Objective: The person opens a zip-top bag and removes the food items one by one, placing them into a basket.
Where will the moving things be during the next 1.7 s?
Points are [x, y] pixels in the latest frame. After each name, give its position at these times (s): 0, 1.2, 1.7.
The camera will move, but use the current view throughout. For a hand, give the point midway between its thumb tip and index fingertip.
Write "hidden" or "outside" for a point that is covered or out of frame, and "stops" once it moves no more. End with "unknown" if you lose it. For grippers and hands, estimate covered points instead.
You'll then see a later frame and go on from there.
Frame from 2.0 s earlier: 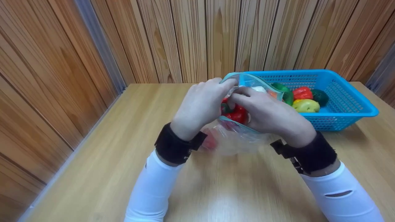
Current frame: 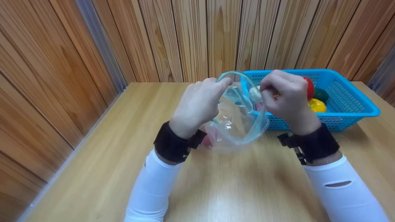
clear zip-top bag: [236, 116] [242, 131] hidden
left hand: [225, 93] [261, 108] unknown

